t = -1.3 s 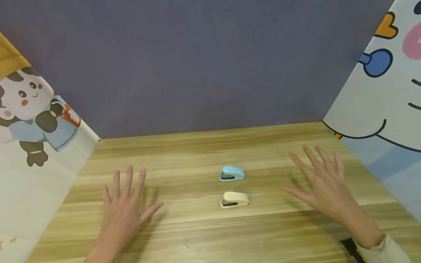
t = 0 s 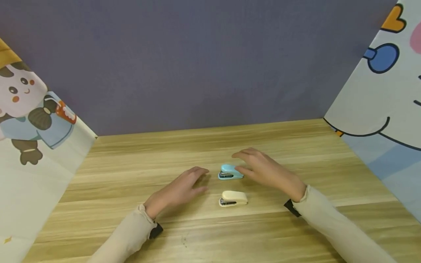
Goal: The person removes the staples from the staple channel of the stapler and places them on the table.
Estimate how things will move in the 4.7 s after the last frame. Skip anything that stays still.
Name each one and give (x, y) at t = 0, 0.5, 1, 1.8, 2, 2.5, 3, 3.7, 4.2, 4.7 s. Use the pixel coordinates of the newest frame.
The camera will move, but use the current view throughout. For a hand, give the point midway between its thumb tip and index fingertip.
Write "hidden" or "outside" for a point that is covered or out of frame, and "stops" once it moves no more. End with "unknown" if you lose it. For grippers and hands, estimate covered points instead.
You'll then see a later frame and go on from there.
left hand: (209, 180) (224, 175) (223, 176) stops
right hand: (235, 164) (227, 171) (226, 170) (226, 173) (226, 171) (227, 168) (232, 165) (239, 163) (245, 162) (249, 162)

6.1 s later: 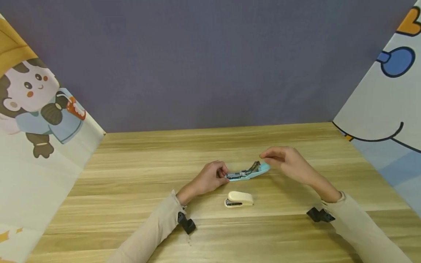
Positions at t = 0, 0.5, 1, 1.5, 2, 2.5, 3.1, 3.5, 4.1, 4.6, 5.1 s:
light blue stapler: (248, 173) (248, 174) (239, 176) (234, 176) (234, 176) (235, 176) stops
right hand: (265, 160) (252, 155) (241, 166) (240, 175) stops

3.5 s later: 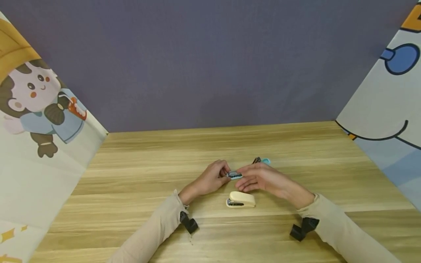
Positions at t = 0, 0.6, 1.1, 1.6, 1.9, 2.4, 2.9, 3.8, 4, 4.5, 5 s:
light blue stapler: (237, 175) (237, 174) (236, 175) (238, 174) (237, 173) (236, 173) (234, 174) (236, 174) (239, 174) (246, 171) (247, 171)
silver strip of staples: hidden hidden hidden hidden hidden hidden hidden (238, 168) (241, 168) (257, 163) (270, 158)
right hand: (241, 174) (241, 173) (241, 174) (242, 172) (242, 172) (240, 171) (238, 171) (244, 170) (248, 170) (263, 166) (278, 159)

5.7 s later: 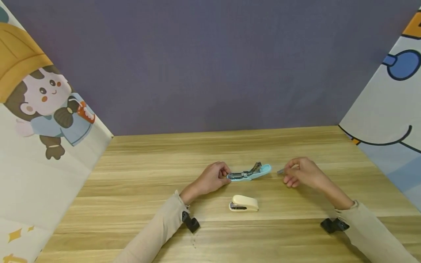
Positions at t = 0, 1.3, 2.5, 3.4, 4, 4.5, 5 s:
cream stapler: (244, 203) (244, 203) (244, 203) (237, 205) (237, 199) (236, 199) (238, 202)
left hand: (232, 179) (232, 180) (234, 207) stops
right hand: (287, 171) (291, 179) (273, 175) (241, 204) stops

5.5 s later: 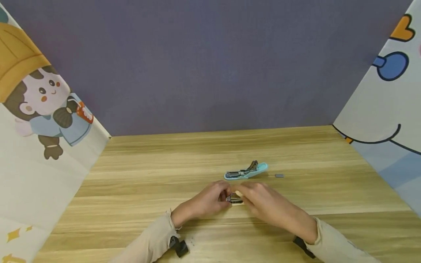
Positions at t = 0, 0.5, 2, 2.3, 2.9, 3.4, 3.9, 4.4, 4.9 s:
cream stapler: (237, 199) (238, 198) (245, 198) (247, 198) (250, 198) (251, 198) (251, 197) (246, 199) (235, 200)
right hand: (238, 195) (239, 194) (260, 189) (264, 189) (273, 191) (274, 191) (273, 187) (256, 181) (239, 196)

